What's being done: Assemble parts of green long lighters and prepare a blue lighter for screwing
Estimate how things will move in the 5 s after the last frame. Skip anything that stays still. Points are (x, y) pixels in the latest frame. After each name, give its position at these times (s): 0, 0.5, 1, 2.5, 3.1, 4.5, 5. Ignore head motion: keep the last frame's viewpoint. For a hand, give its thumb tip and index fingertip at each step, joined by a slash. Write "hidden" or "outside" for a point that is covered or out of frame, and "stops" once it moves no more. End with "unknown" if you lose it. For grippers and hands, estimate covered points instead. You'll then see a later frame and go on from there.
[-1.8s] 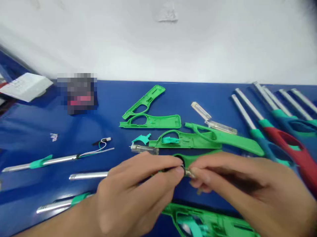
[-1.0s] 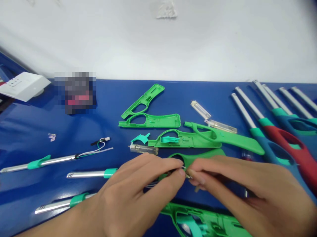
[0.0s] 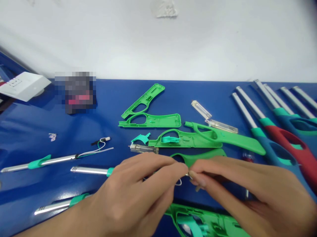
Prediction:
metal nozzle tube with teal collar and wired igniter: (106, 172) (104, 172) (102, 172) (98, 175) (99, 174) (103, 172) hidden
small white igniter cap: (191, 176) (189, 177) (194, 171) (191, 178) (192, 179) (194, 187) (195, 190)
left hand: (167, 173)/(186, 171) (177, 176)/(186, 173) (175, 168)/(187, 169) (180, 177)/(191, 177) (176, 175)/(184, 176) (178, 183)/(188, 196) unknown
right hand: (197, 174)/(187, 176) (197, 179)/(186, 177) (196, 168)/(189, 169) (186, 179)/(190, 181) (184, 183)/(192, 181) (183, 194)/(195, 197) (182, 202)/(189, 189)

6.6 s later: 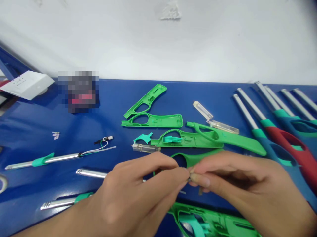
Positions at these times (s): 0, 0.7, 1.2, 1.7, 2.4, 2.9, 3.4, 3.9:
small white igniter cap: (191, 178) (197, 175) (195, 173) (198, 173) (195, 171) (197, 173) hidden hidden
left hand: (181, 174)/(189, 176) (185, 183)/(191, 182) (175, 171)/(189, 174) unknown
right hand: (188, 176)/(193, 180) (186, 178)/(187, 173) (187, 174)/(188, 173) (198, 172)/(198, 174) (191, 169)/(190, 171) (197, 172)/(196, 173) (224, 155)/(236, 179) (232, 158)/(249, 202)

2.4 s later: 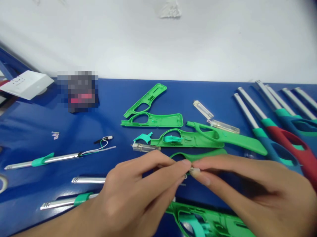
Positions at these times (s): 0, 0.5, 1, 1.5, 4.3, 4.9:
metal nozzle tube with teal collar and wired igniter: (102, 180) (105, 180) (106, 179) (105, 179) (110, 175) (113, 175)
left hand: (169, 172)/(189, 167) (166, 174)/(190, 168) (168, 172)/(191, 169) (177, 172)/(188, 160) (167, 168)/(190, 163) (168, 173)/(193, 168)
right hand: (192, 168)/(191, 171) (198, 172)/(196, 173) (224, 155)/(236, 179) (232, 157)/(250, 202) (220, 193)/(193, 184) (212, 182)/(188, 177)

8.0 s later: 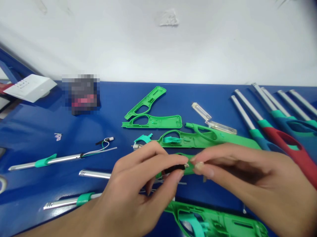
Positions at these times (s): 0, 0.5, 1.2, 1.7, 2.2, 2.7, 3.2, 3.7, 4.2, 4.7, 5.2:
small white igniter cap: (198, 166) (199, 169) (194, 171) (194, 172) (193, 174) (191, 177) (192, 176) (193, 175) (191, 175) stops
left hand: (172, 167)/(191, 164) (176, 166)/(194, 164) (181, 171)/(197, 166) (176, 172)/(195, 170) (181, 173)/(194, 166) (158, 176)/(185, 173) (163, 177)/(195, 177) (169, 172)/(191, 175) (177, 172)/(189, 171) (170, 173)/(185, 182) (176, 175)/(186, 179)
right hand: (192, 164)/(191, 164) (196, 170)/(199, 173) (199, 168)/(198, 176) (196, 165)/(197, 177) (193, 168)/(194, 176) (193, 173)/(193, 181) (191, 171)/(192, 179) (195, 170)/(193, 181) (198, 174)/(191, 178) (204, 177)/(193, 181) (209, 179)/(191, 181)

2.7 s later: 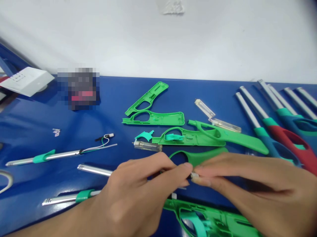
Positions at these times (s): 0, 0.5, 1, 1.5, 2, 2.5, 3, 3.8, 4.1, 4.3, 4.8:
metal nozzle tube with teal collar and wired igniter: (108, 173) (111, 175) (112, 173) (109, 173) (111, 173) (111, 171) (109, 169) (139, 177) (132, 174) (137, 175) (112, 139)
small white igniter cap: (195, 176) (195, 174) (196, 173) (195, 174) (194, 177) (194, 176) (194, 176) (187, 181) (184, 178) (185, 175) hidden
left hand: (160, 174)/(188, 172) (165, 175)/(198, 175) (171, 170)/(194, 174) (180, 171)/(193, 170) (173, 171)/(188, 181) (179, 173)/(189, 177) (186, 173)/(188, 167) (135, 170)/(147, 170) (137, 172)/(137, 181) (129, 170)/(137, 177) (97, 142)/(114, 145)
right hand: (196, 172)/(197, 180) (195, 169)/(196, 178) (198, 168)/(197, 180) (201, 173)/(194, 176) (207, 176)/(197, 179) (213, 178)/(194, 180) (210, 176)/(189, 181) (201, 181)/(186, 179) (201, 180)/(184, 179) (206, 179)/(185, 177) (210, 172)/(193, 161)

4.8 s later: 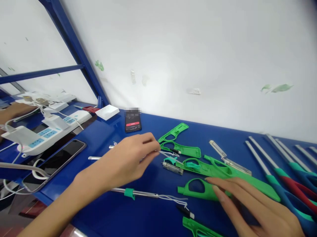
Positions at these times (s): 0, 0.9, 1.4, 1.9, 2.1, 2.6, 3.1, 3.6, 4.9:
metal nozzle tube with teal collar and wired igniter: (160, 152) (132, 140) stops
metal nozzle tube with teal collar and wired igniter: (135, 193) (135, 193) (149, 181) (171, 206) (171, 206) (171, 206) (136, 202) (140, 192) (142, 191)
clear plastic fuel tank: (237, 166) (237, 166) (237, 166) (237, 166) (237, 166) (228, 160) (216, 189) (206, 188) (204, 188)
left hand: (156, 151)/(160, 156) (163, 177)/(166, 174) (141, 179)/(149, 176) (188, 160)/(188, 162) (184, 150)/(186, 150) (183, 161)/(187, 163) (204, 185)/(210, 175) (196, 185)/(194, 187) (194, 184)/(189, 201)
right hand: (221, 193)/(208, 182) (246, 170)/(231, 165) unknown

